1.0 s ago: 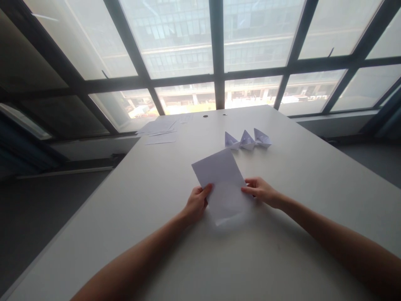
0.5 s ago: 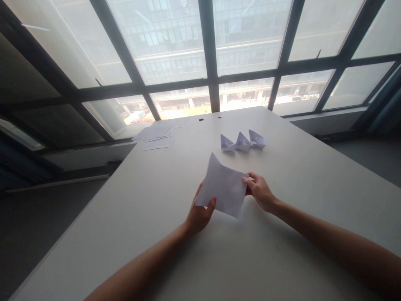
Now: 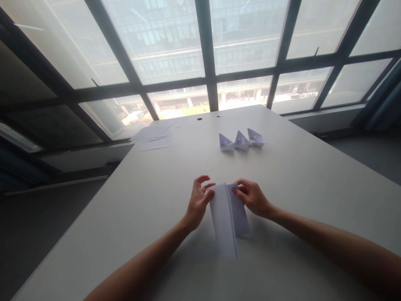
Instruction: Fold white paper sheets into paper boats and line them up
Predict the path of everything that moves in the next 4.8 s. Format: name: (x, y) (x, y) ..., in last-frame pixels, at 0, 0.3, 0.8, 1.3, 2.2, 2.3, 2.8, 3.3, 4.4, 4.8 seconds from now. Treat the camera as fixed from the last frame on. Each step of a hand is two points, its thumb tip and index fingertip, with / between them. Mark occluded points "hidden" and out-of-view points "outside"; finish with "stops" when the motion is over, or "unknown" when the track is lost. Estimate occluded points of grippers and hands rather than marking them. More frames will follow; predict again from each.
white paper sheet: (228, 215) (233, 219) (233, 221) (235, 223) (236, 227) (236, 228) (237, 230) (237, 230) (232, 220) (229, 217)
left hand: (212, 189)/(211, 181) (222, 195)/(220, 200) (223, 196)/(220, 201) (223, 197)/(224, 195) (226, 201)/(226, 198) (227, 202)/(227, 199) (228, 203)/(228, 200) (227, 202)/(227, 199) (221, 199)/(225, 201) (219, 199)/(228, 197)
right hand: (233, 189)/(234, 191) (232, 194)/(231, 196) (237, 191)/(232, 202) (234, 195)/(229, 199) (235, 196)/(233, 203) (235, 195)/(234, 203) (235, 198)/(233, 203) (235, 198)/(233, 204) (241, 197)/(235, 198) (246, 195)/(239, 198)

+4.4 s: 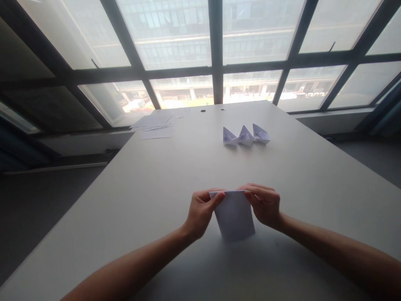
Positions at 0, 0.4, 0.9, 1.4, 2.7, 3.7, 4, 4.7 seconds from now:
white paper sheet: (234, 216) (232, 213) (232, 217) (235, 213) (235, 209) (240, 193) (240, 189) (228, 205)
left hand: (224, 194)/(227, 196) (223, 194)/(232, 192) (212, 185)/(224, 184) (221, 187)/(227, 193) (228, 192)/(232, 202) (232, 200)/(235, 211) (233, 201)/(235, 212) (219, 182)/(224, 183)
right hand: (245, 193)/(238, 194) (250, 191)/(243, 194) (244, 189)/(239, 193) (245, 184)/(239, 188) (242, 180)/(240, 189) (250, 168)/(246, 175) (251, 168)/(248, 173) (242, 180)/(237, 188)

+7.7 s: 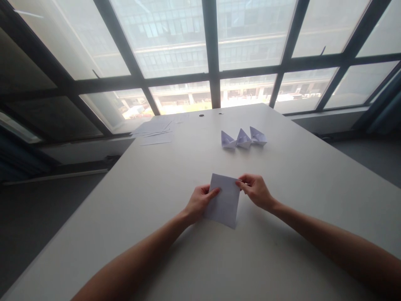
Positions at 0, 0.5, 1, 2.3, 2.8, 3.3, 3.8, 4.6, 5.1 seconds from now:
white paper sheet: (223, 200) (223, 209) (225, 218) (232, 197) (235, 190) (223, 187) (226, 195) (223, 201) (225, 205)
left hand: (220, 188)/(223, 191) (219, 188)/(220, 193) (223, 190)/(223, 194) (227, 201)/(230, 206) (226, 198)/(232, 203) (217, 184)/(218, 179) (233, 204)/(210, 171) (222, 206)/(221, 193) (223, 204)/(224, 191)
right hand: (235, 181)/(236, 185) (233, 189)/(240, 199) (233, 191)/(235, 200) (242, 175)/(240, 181) (244, 171)/(243, 176) (234, 183)/(229, 190) (229, 196)/(238, 203) (239, 190)/(246, 194) (238, 190)/(238, 192)

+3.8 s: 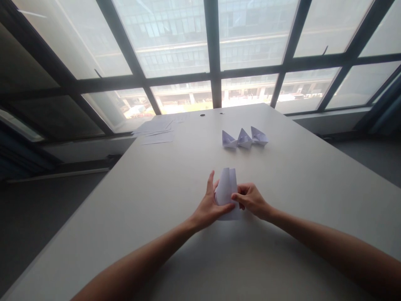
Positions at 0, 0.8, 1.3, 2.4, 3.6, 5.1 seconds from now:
white paper sheet: (227, 195) (225, 201) (226, 205) (224, 210) stops
left hand: (235, 205)/(211, 171) (223, 206)/(222, 193) (224, 204)/(225, 191) (220, 201)/(221, 188) (219, 201)/(221, 187) (219, 203)/(225, 192)
right hand: (230, 196)/(240, 203) (240, 190)/(247, 195) (239, 190)/(239, 193) (238, 204)/(223, 199) (236, 206)/(223, 202) (235, 217)/(223, 201)

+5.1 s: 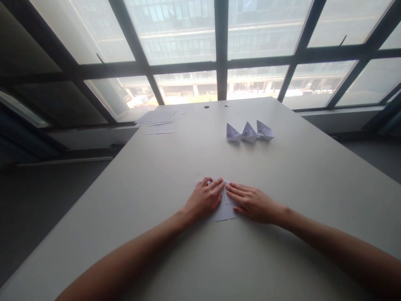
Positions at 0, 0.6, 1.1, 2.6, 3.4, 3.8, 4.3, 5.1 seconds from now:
left hand: (220, 195)/(227, 185) (222, 197)/(228, 184) (223, 199)/(229, 186) (222, 198)/(224, 180) (205, 189)/(197, 183) (212, 181)/(212, 176) (215, 200)/(226, 190) (215, 206)/(227, 196)

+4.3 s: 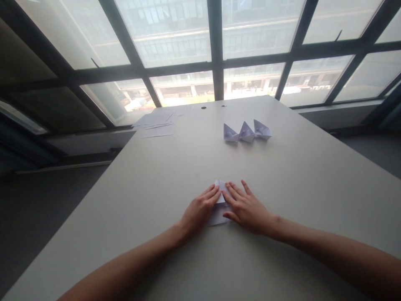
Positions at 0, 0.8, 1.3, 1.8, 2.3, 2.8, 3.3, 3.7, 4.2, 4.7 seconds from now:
left hand: (214, 203)/(225, 192) (213, 208)/(226, 198) (213, 210)/(224, 202) (220, 216)/(227, 203) stops
right hand: (224, 215)/(221, 191) (229, 209)/(220, 192) (235, 208)/(221, 191) (234, 207)/(220, 192) (221, 189)/(216, 186) (221, 185)/(216, 181) (226, 193)/(219, 185) (227, 192)/(219, 184) (223, 186)/(218, 181) (224, 192)/(215, 183)

